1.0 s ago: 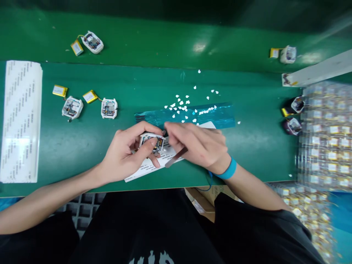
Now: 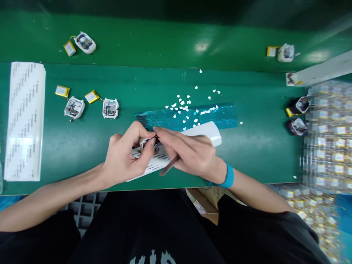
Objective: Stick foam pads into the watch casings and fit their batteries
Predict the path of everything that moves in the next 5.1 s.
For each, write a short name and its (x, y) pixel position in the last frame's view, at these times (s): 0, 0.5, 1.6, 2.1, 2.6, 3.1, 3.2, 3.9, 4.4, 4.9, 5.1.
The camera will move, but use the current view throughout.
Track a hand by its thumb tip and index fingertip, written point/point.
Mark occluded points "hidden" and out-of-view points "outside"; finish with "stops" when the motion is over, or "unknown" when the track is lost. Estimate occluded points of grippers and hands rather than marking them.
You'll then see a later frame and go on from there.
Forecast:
white watch casing with battery: (150, 144) (153, 147) hidden (162, 142) (161, 138) (160, 137) (158, 136) (138, 133) (146, 134) (137, 105) (145, 114)
metal tweezers: (170, 165) (183, 132) (225, 138) (230, 128) (204, 128) (203, 130) (203, 136) (168, 116) (182, 124) (171, 117) (191, 151)
white printed adhesive pad sheet: (168, 155) (168, 155) (177, 148) (165, 154) stops
left hand: (152, 141)/(151, 144) (160, 146)/(161, 138) (164, 162)/(170, 162) (163, 146)/(173, 134) (163, 149)/(171, 123) (162, 146)/(174, 124) (160, 143)/(171, 126) (131, 131)/(144, 128) (137, 135)/(148, 137) (135, 106)/(135, 114) (145, 115)/(140, 118)
right hand: (165, 143)/(152, 134) (160, 141)/(165, 143) (217, 136)/(206, 145) (219, 120)/(197, 127) (193, 122)/(176, 132) (187, 125)/(172, 134) (185, 134)/(169, 135) (159, 118)/(147, 118) (169, 114)/(152, 111) (183, 131)/(169, 129) (177, 141)/(161, 143)

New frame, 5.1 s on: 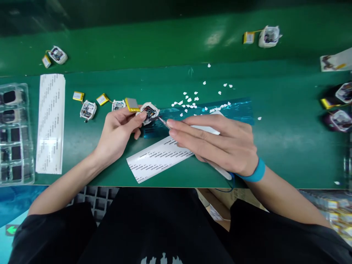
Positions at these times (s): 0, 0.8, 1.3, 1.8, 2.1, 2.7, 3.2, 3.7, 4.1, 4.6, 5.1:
white watch casing with battery: (149, 113) (145, 114) (148, 113) (136, 98) (115, 34) stops
white watch casing with battery: (269, 37) (269, 37) (269, 37) (269, 37) (269, 37) (242, 36) (200, 48) (149, 132) (150, 130) (146, 132) (150, 140)
metal tweezers: (195, 148) (185, 151) (188, 149) (191, 149) (190, 145) (205, 80) (215, 35) (181, 135) (182, 146) (181, 147) (178, 150)
left hand: (149, 114)/(145, 117) (152, 119)/(143, 117) (154, 121)/(151, 106) (140, 107)/(132, 107) (139, 109)/(141, 96) (146, 119)/(151, 115) (148, 122)/(153, 112) (160, 132)/(165, 126) (157, 133)/(162, 124) (158, 129)/(158, 129) (161, 137)/(171, 134)
right hand: (181, 138)/(165, 140) (170, 142)/(159, 142) (173, 141)/(158, 139) (176, 138)/(161, 137) (176, 135)/(162, 128) (227, 41)/(248, 42) (199, 54)/(210, 54) (166, 130)/(167, 129) (167, 132)/(166, 130) (168, 133)/(164, 133) (173, 131)/(162, 129)

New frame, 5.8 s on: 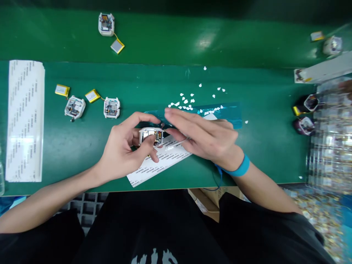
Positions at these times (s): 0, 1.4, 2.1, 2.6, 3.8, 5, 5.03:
white watch casing with battery: (151, 137) (151, 148) hidden hidden (166, 143) (147, 129) (146, 130)
metal tweezers: (177, 144) (170, 132) (231, 127) (235, 131) (217, 127) (175, 118) (176, 119)
white printed adhesive pad sheet: (171, 153) (171, 153) (178, 148) (179, 149) (169, 155) stops
left hand: (158, 138)/(162, 123) (157, 144)/(156, 144) (168, 155)/(168, 154) (166, 153)/(169, 154) (173, 154)/(180, 125) (138, 131)/(148, 128) (138, 131)/(147, 129)
right hand: (178, 124)/(164, 115) (158, 142)/(157, 137) (219, 118)/(206, 140) (225, 127)/(209, 140) (190, 123)/(175, 137) (161, 120)/(152, 119) (161, 121)/(151, 120)

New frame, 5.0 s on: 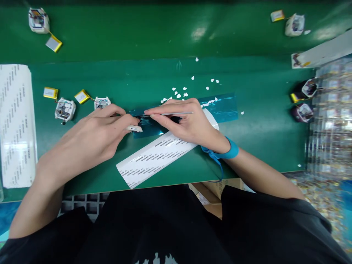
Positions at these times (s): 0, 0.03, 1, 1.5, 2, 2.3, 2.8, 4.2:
white watch casing with battery: (134, 128) (134, 129) (133, 113) (123, 115) (124, 117) (127, 116) (131, 117) (113, 1)
metal tweezers: (166, 114) (166, 116) (190, 145) (172, 150) (171, 156) (172, 156) (181, 149) hidden
left hand: (128, 130)/(139, 126) (129, 130)/(139, 127) (133, 114)/(134, 120) (133, 116)/(120, 123) (136, 118)/(121, 125) (138, 116)/(128, 118) (142, 118)/(135, 107) (139, 124)/(143, 117)
right hand: (152, 117)/(142, 117) (151, 119)/(142, 118) (172, 137)/(161, 134) (157, 142)/(149, 141) (154, 146)/(147, 145) (155, 146)/(148, 142) (159, 142)/(144, 140) (244, 25)/(228, 32)

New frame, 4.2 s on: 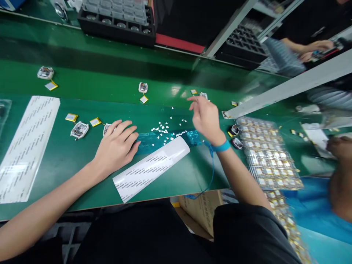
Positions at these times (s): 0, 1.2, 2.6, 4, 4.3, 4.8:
white watch casing with battery: (204, 96) (147, 145) (141, 151) (143, 152) (144, 153) (144, 150)
metal tweezers: hidden hidden (159, 169) (165, 161) (164, 155) (160, 166)
left hand: (139, 142)/(141, 138) (147, 145)/(146, 154) (144, 149)/(151, 149) (148, 152)/(151, 153) (150, 151)/(151, 152) (147, 151)/(141, 146)
right hand: (194, 99)/(188, 100) (154, 146)/(151, 141) (155, 156)/(147, 149) (155, 148)/(148, 148) (162, 142)/(152, 134) (159, 150)/(148, 146)

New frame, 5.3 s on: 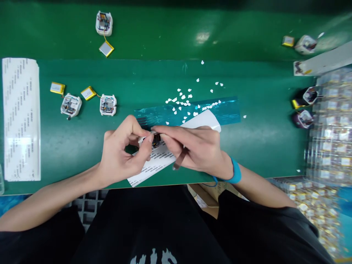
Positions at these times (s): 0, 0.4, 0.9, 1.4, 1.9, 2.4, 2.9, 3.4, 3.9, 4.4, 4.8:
white watch casing with battery: (151, 139) (155, 141) (174, 167) (176, 164) (169, 153) (160, 138) (158, 138) (159, 139) (127, 114) (143, 129) (123, 94)
metal tweezers: (179, 159) (196, 138) (233, 122) (226, 136) (263, 110) (209, 122) (205, 123) (204, 129) (177, 112) (172, 121) (210, 117)
white printed adhesive pad sheet: (168, 152) (168, 152) (178, 141) (184, 141) (182, 143) (168, 151) stops
left hand: (154, 141)/(148, 142) (157, 145)/(155, 135) (172, 164)/(171, 164) (173, 160)/(171, 161) (168, 154)/(184, 152) (165, 151)/(179, 124) (163, 151)/(177, 125) (162, 142)/(174, 129) (130, 113)/(139, 108) (132, 127)/(145, 128) (128, 100)/(131, 95)
right hand: (167, 136)/(153, 133) (160, 137)/(161, 137) (237, 107)/(201, 129) (211, 132)/(201, 139) (244, 108)/(221, 115) (183, 120)/(169, 127) (179, 123)/(169, 130) (172, 133)/(167, 143) (162, 115)/(152, 116) (157, 123)/(147, 121) (191, 108)/(186, 91)

